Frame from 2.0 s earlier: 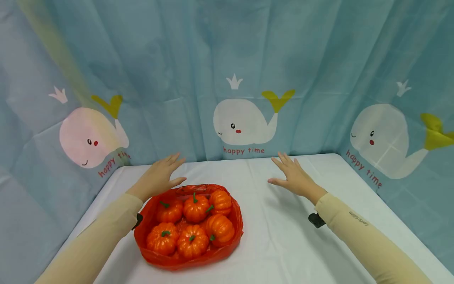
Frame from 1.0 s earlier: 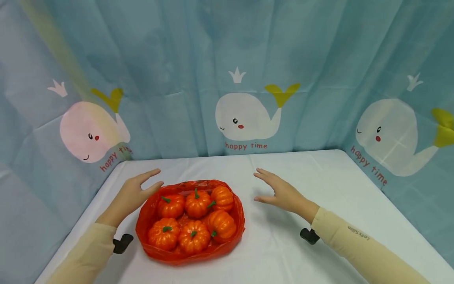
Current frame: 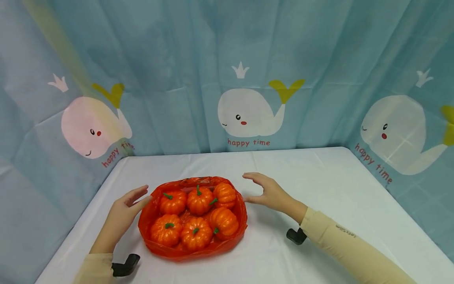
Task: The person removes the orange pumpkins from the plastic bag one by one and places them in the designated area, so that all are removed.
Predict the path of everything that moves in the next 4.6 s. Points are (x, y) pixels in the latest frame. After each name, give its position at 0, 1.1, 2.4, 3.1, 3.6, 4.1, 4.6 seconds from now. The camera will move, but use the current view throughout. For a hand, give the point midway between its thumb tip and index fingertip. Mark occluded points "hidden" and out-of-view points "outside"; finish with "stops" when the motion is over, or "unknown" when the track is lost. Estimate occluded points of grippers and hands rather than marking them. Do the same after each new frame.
small orange pumpkin: (224, 195) (224, 195) (223, 196) (224, 194) (228, 185) (239, 181) (257, 177)
right hand: (239, 189) (223, 195) (217, 199) (217, 196) (223, 184) (237, 181) (256, 177)

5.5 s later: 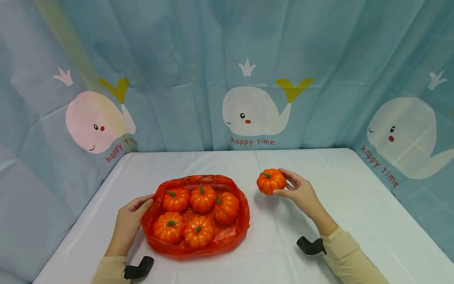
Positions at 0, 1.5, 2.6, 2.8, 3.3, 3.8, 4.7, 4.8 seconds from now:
small orange pumpkin: (271, 182) (270, 192) stops
right hand: (273, 181) (271, 189) (272, 193) (272, 191) (264, 187) (242, 198) (221, 204) (220, 204)

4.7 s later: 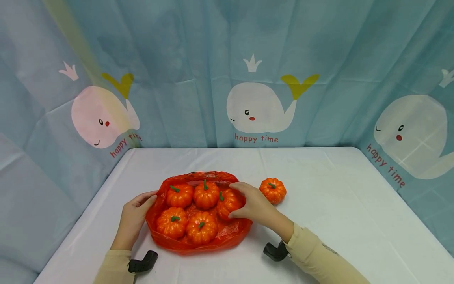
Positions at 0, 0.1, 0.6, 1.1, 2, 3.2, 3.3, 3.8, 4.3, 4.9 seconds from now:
small orange pumpkin: (230, 204) (230, 204) (229, 205) (229, 205) (241, 201) (291, 186) (294, 185) (305, 184) stops
right hand: (224, 201) (224, 201) (224, 203) (223, 203) (237, 200) (291, 186) (293, 186) (307, 182) (310, 183) (310, 185)

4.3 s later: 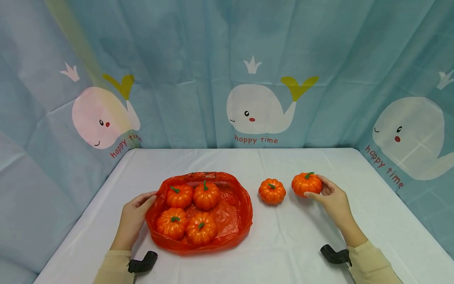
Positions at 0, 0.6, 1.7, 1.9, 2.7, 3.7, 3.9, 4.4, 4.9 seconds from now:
right hand: (310, 184) (309, 186) (310, 188) (311, 189) (320, 197) (284, 197) (275, 196) (253, 192) (232, 191)

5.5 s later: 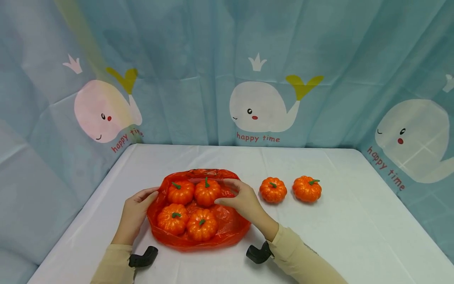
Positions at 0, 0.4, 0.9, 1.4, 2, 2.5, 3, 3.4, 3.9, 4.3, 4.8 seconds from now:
small orange pumpkin: (208, 192) (208, 192) (208, 193) (208, 192) (209, 194) (215, 196) (235, 200) (253, 205) (275, 201) (292, 197) (315, 192)
right hand: (214, 191) (208, 191) (206, 191) (206, 190) (207, 191) (214, 194) (234, 198) (254, 203) (277, 201) (296, 197) (320, 191)

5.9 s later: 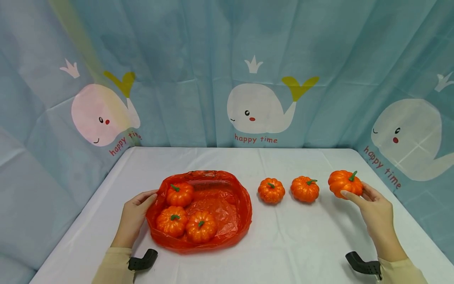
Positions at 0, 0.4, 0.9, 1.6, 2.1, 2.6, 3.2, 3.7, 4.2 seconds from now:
small orange pumpkin: (345, 185) (344, 186) (341, 186) (338, 190) stops
right hand: (354, 186) (351, 187) (349, 187) (347, 190) (346, 191) (346, 190) (342, 181) (304, 183) (263, 195)

